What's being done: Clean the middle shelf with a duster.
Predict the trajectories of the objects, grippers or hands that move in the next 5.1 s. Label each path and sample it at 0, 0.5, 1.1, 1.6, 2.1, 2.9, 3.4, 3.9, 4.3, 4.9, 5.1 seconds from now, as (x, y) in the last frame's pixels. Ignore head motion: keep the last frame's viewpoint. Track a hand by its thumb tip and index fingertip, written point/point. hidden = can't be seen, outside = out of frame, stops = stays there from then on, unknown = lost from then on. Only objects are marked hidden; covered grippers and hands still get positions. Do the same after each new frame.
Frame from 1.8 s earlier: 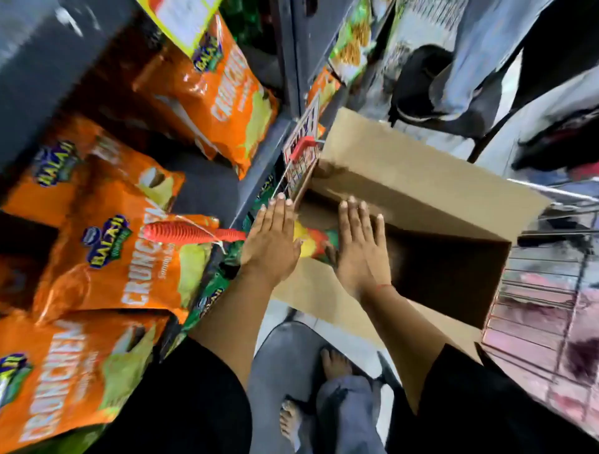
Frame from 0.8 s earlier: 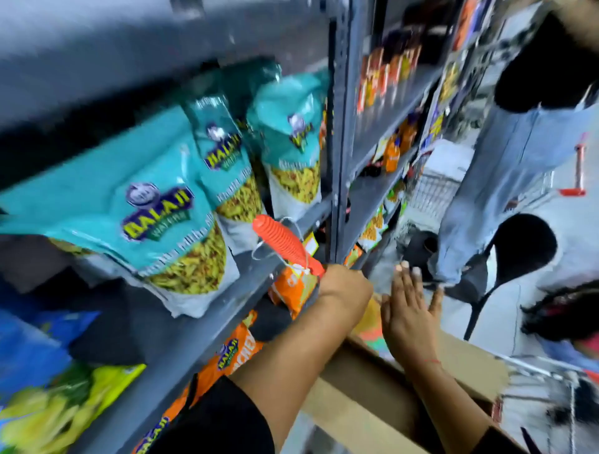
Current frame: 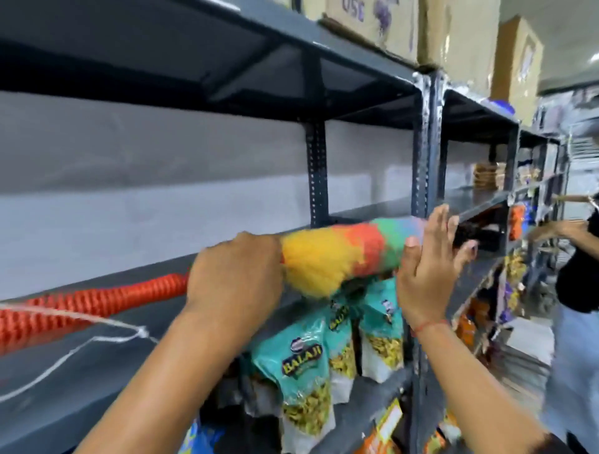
rainbow feather duster with red handle: (304, 260) (259, 272) (245, 248) (247, 248) (125, 286) outside outside outside outside hidden hidden
left hand: (272, 256)/(274, 243) (234, 277)/(231, 273) (228, 255)/(221, 260) (230, 252)/(221, 258) (97, 287)/(98, 282) outside outside unknown
right hand: (411, 231)/(438, 207) (302, 249)/(328, 223) (305, 249)/(321, 223) (304, 262)/(319, 228) (300, 261)/(325, 227) (185, 292)/(219, 243) outside outside outside outside outside

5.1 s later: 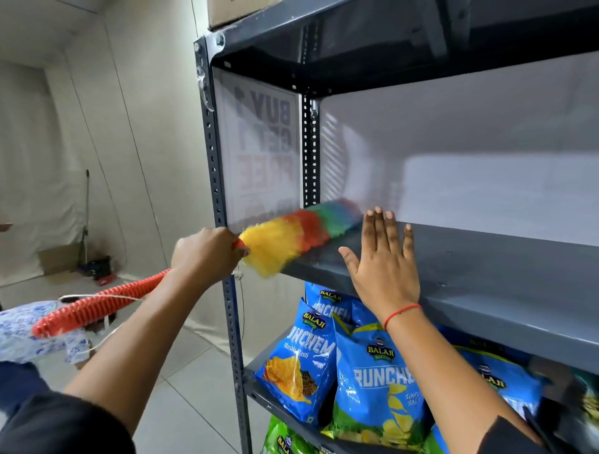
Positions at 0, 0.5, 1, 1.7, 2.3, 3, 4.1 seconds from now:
rainbow feather duster with red handle: (261, 244) (257, 246) (229, 219) (248, 246) (245, 232) (278, 248) (497, 273)
left hand: (249, 240)/(237, 244) (243, 250)/(233, 248) (214, 223)/(215, 228) (236, 242)/(224, 251) (228, 235)/(213, 248) (261, 253)/(254, 259) (470, 260)/(446, 272)
right hand: (345, 245)/(375, 217) (347, 245)/(379, 216) (346, 242)/(380, 213) (329, 245)/(359, 219) (297, 237)/(321, 203) (313, 231)/(336, 198) outside

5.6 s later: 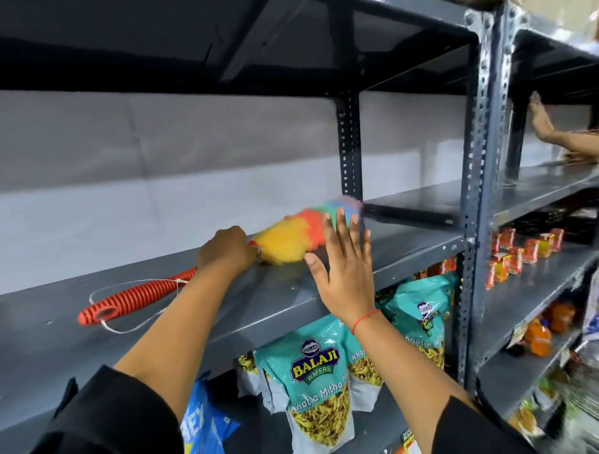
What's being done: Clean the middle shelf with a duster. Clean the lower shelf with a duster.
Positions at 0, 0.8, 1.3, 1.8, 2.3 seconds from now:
rainbow feather duster with red handle: (274, 242) (333, 388) outside outside outside
left hand: (255, 246)/(238, 247) (313, 383)/(299, 369) outside outside outside
right hand: (307, 247)/(329, 212) (478, 307)/(523, 290) outside outside outside

